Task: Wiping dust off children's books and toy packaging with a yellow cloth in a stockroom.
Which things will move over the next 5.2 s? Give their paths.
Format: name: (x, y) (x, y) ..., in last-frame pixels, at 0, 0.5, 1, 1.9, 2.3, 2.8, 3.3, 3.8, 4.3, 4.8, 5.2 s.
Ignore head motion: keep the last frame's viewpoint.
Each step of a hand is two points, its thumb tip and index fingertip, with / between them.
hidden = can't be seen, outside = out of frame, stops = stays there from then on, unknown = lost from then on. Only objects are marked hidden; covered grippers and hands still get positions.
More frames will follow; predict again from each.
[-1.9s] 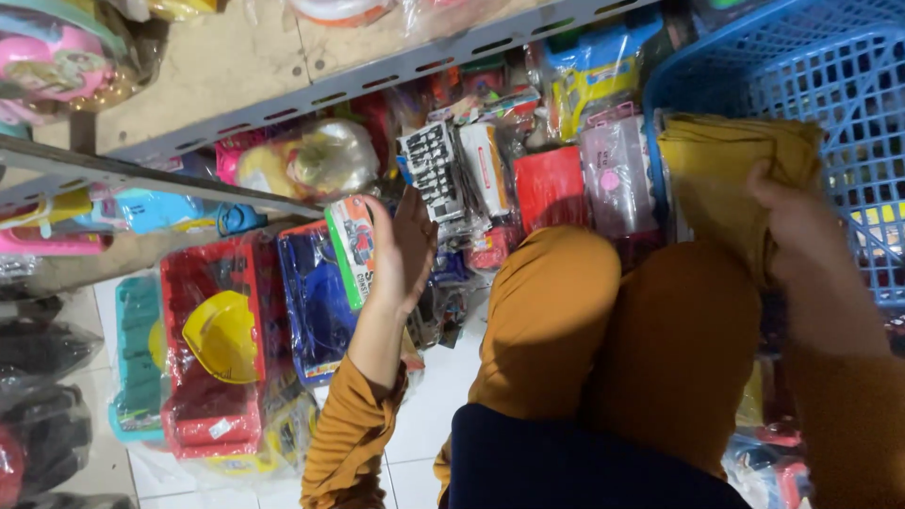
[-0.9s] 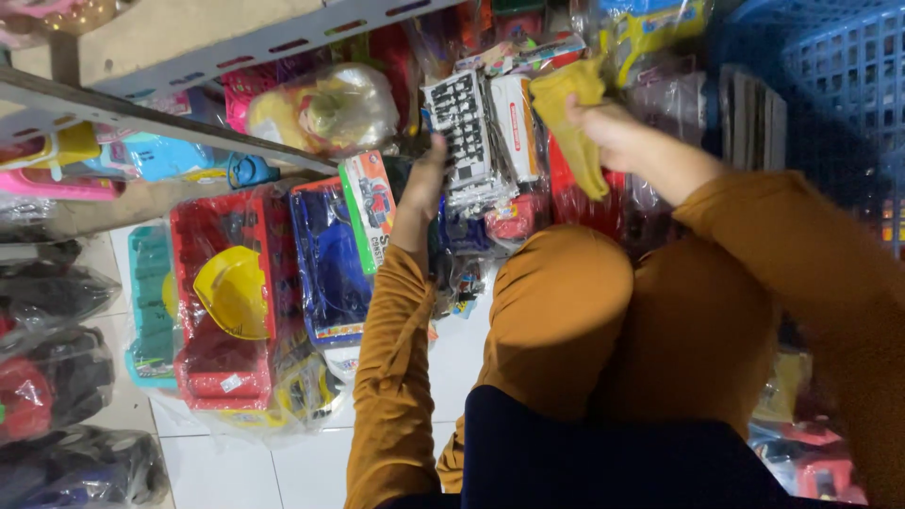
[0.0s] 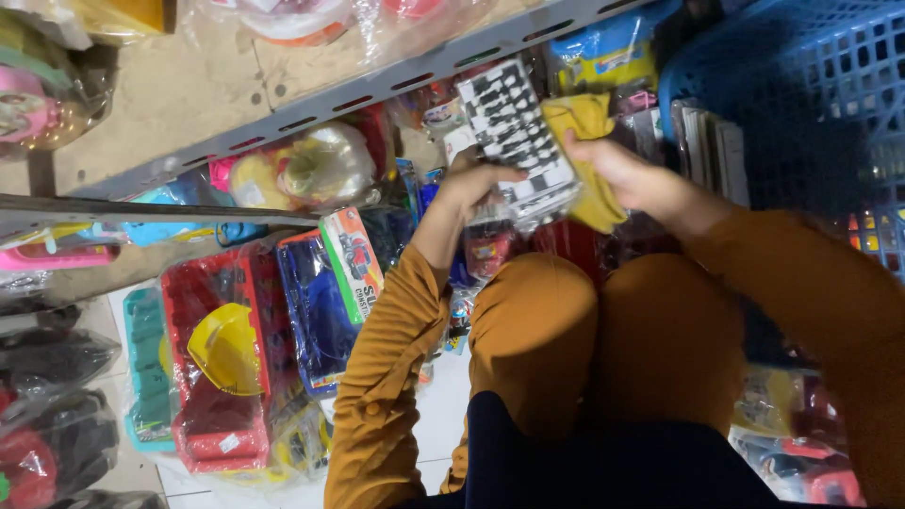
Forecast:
yellow plaid cloth: (588, 156) (746, 128) (826, 258) (792, 350) (760, 299) (752, 336) (748, 357) (763, 297) (726, 289) (716, 342) (724, 358)
stack of plastic-wrapped chess sets: (518, 141) (649, 137) (739, 302) (672, 493) outside outside outside outside outside outside outside
left hand: (519, 176)/(509, 153) (638, 143)/(622, 130) (653, 289)/(640, 238) (530, 322)/(528, 306) (572, 355)/(548, 307) (571, 346)/(541, 307) (562, 344)/(536, 309) (565, 348)/(539, 312) (571, 347)/(543, 305) (569, 341)/(541, 305) (570, 340)/(534, 293)
right hand: (565, 136)/(542, 145) (699, 141)/(698, 162) (783, 293)/(761, 251) (759, 388)/(816, 354) (741, 340)/(756, 308) (730, 372)/(739, 347) (728, 388)/(740, 360) (730, 352)/(726, 334) (705, 348)/(714, 338) (742, 380)/(736, 373) (721, 365)/(729, 338)

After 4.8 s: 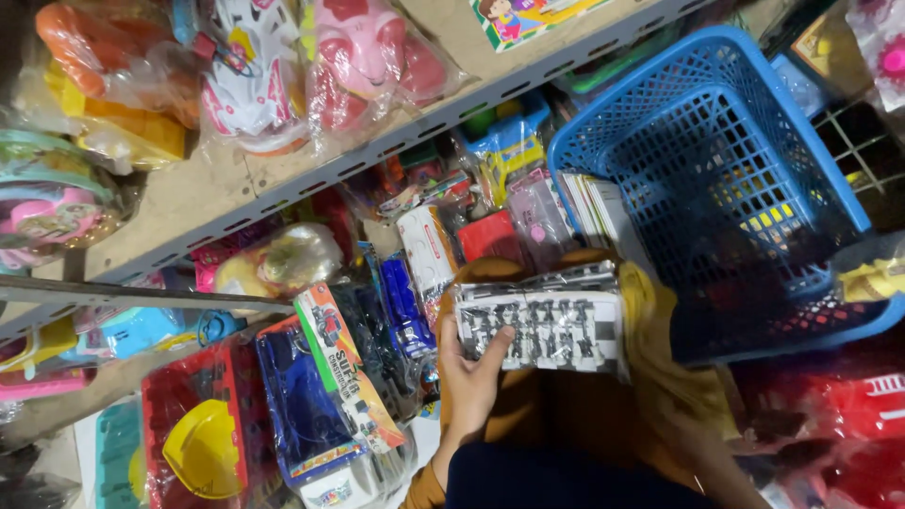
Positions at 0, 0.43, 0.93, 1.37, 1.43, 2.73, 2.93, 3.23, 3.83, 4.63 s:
yellow plaid cloth: (665, 353) (667, 360) (663, 343) (669, 328) (678, 306) (540, 342) (596, 307) (608, 324) (562, 334) (611, 308)
stack of plastic-wrapped chess sets: (540, 325) (540, 322) (540, 323) (543, 321) (548, 321) (573, 320) (548, 328) (543, 330) (567, 323) (549, 331)
left hand: (508, 326)/(483, 304) (509, 327)/(477, 296) (509, 329)/(475, 294) (536, 369)/(454, 296) (540, 382)/(450, 296) (496, 351)/(488, 310) (527, 362)/(490, 302) (526, 366)/(489, 302) (519, 359)/(488, 301) (523, 367)/(492, 301)
right hand: (697, 385)/(687, 377) (668, 367)/(666, 340) (651, 383)/(651, 357) (692, 381)/(680, 358) (695, 375)/(688, 352) (525, 396)/(485, 356) (544, 387)/(515, 328) (560, 375)/(538, 341) (539, 392)/(499, 347) (562, 373)/(541, 320)

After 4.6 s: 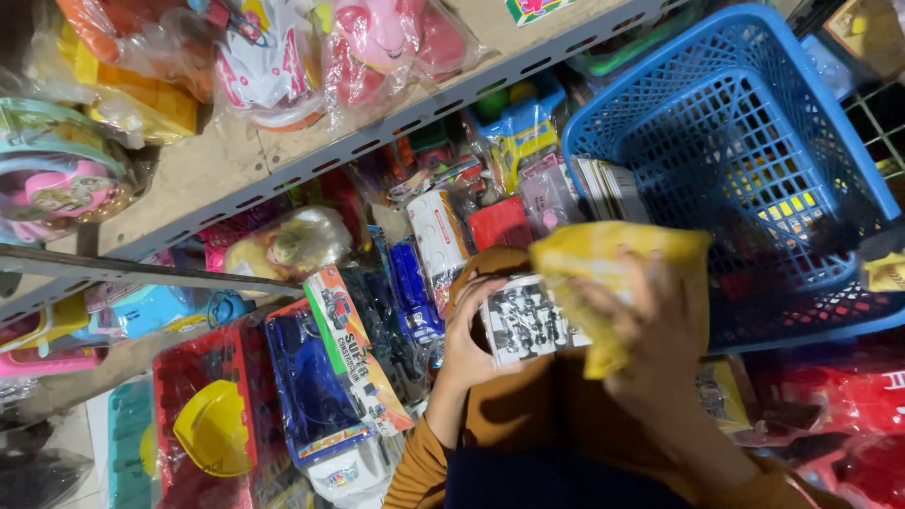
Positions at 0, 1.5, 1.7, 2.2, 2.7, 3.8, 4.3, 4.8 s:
yellow plaid cloth: (625, 290) (553, 315) (591, 297) (570, 333) (558, 328) (619, 330) (641, 311) (556, 341)
stack of plastic-wrapped chess sets: (559, 314) (587, 307) (584, 314) (587, 314) (590, 311) (570, 319) (565, 318) (593, 311)
left hand: (531, 349)/(502, 282) (514, 334)/(503, 293) (526, 343)/(502, 288) (527, 346)/(506, 286) (532, 356)/(506, 298) (535, 361)/(507, 292) (537, 358)/(505, 292) (527, 352)/(508, 301)
right hand: (572, 355)/(553, 301) (534, 373)/(489, 330) (558, 347)/(537, 297) (539, 370)/(515, 339) (534, 372)/(501, 345) (591, 381)/(565, 345) (602, 350)/(585, 303) (538, 374)/(502, 351)

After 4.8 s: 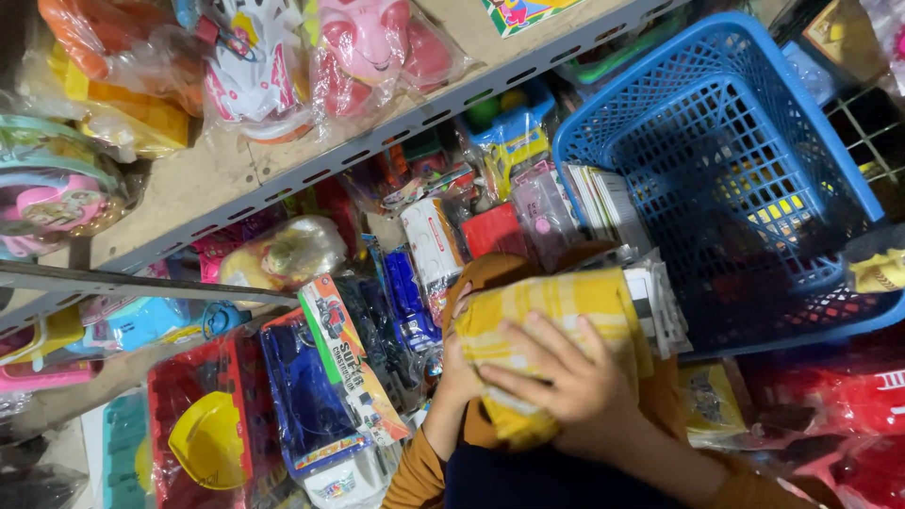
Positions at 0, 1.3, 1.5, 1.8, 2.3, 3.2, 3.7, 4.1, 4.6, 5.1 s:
yellow plaid cloth: (549, 346) (625, 320) (622, 320) (603, 329) (620, 306) (556, 330) (630, 278) (631, 297) (676, 270) (626, 281)
stack of plastic-wrapped chess sets: (585, 317) (553, 324) (554, 326) (565, 325) (558, 324) (588, 319) (568, 321) (564, 319) (570, 309) (544, 313)
left hand: (521, 358)/(502, 307) (532, 366)/(502, 298) (533, 365)/(505, 299) (530, 363)/(503, 298) (530, 358)/(502, 297) (519, 351)/(502, 301) (526, 357)/(502, 297) (531, 357)/(501, 289) (542, 359)/(512, 301) (519, 343)/(488, 293)
right hand: (531, 379)/(495, 357) (582, 360)/(581, 312) (581, 373)/(557, 341) (567, 382)/(546, 350) (587, 352)/(562, 298) (542, 382)/(503, 341) (602, 325)/(603, 291) (621, 340)/(615, 297) (676, 313)/(682, 306) (581, 336)/(579, 280)

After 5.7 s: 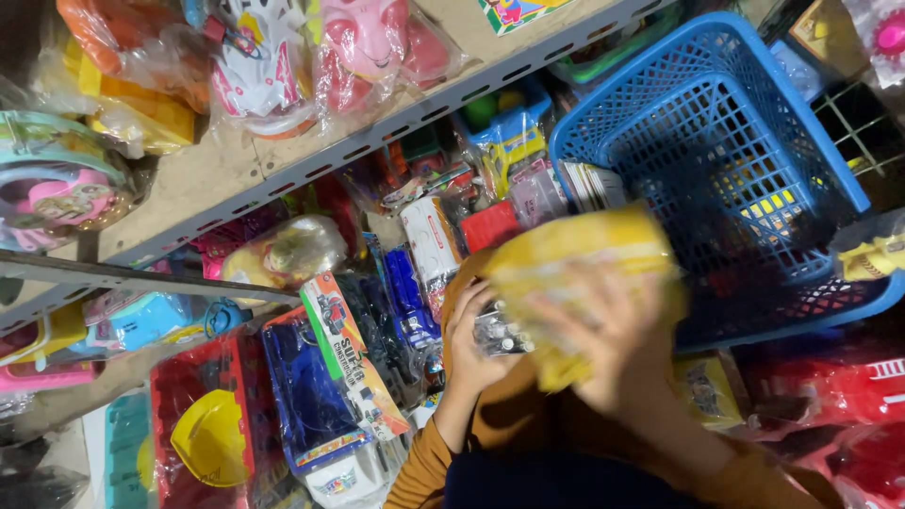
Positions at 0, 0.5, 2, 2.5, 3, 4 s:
yellow plaid cloth: (587, 290) (627, 274) (608, 302) (642, 281) (554, 322) (644, 264)
stack of plastic-wrapped chess sets: (552, 311) (557, 310) (559, 313) (565, 305) (586, 298) (563, 303)
left hand: (527, 336)/(501, 292) (536, 334)/(508, 287) (531, 344)/(512, 292) (543, 345)/(513, 288) (515, 334)/(506, 298) (545, 344)/(514, 285)
right hand: (548, 355)/(530, 303) (561, 348)/(561, 293) (581, 358)/(571, 317) (596, 341)/(595, 293) (531, 373)/(514, 322) (600, 326)/(590, 270)

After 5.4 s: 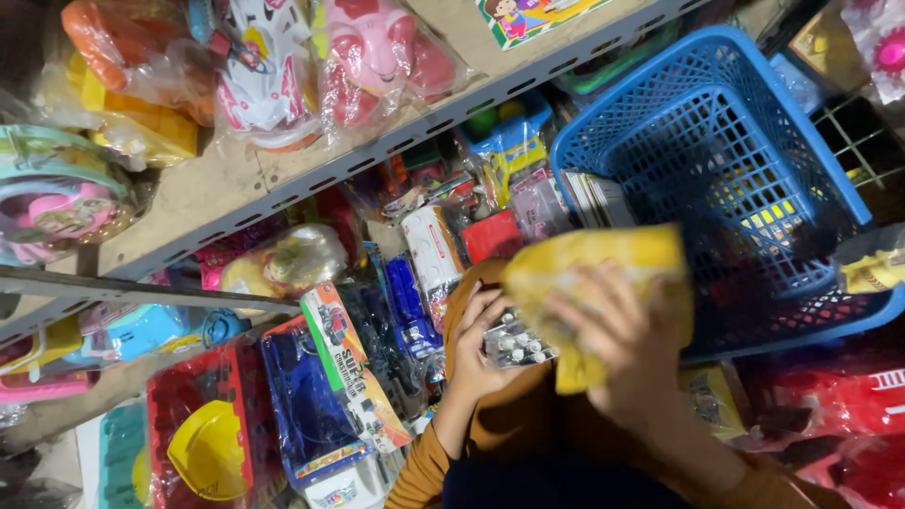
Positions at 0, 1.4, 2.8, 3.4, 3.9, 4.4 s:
yellow plaid cloth: (600, 297) (593, 305) (612, 280) (551, 324) (615, 278) (618, 277)
stack of plastic-wrapped chess sets: (554, 322) (552, 309) (555, 318) (583, 305) (557, 319) (545, 316)
left hand: (536, 355)/(513, 312) (531, 348)/(483, 286) (526, 349)/(494, 287) (511, 341)/(494, 295) (529, 351)/(499, 291) (544, 371)/(482, 284)
right hand: (563, 363)/(534, 316) (575, 352)/(543, 320) (581, 333)/(559, 281) (523, 376)/(490, 341) (583, 332)/(564, 284) (582, 329)/(563, 265)

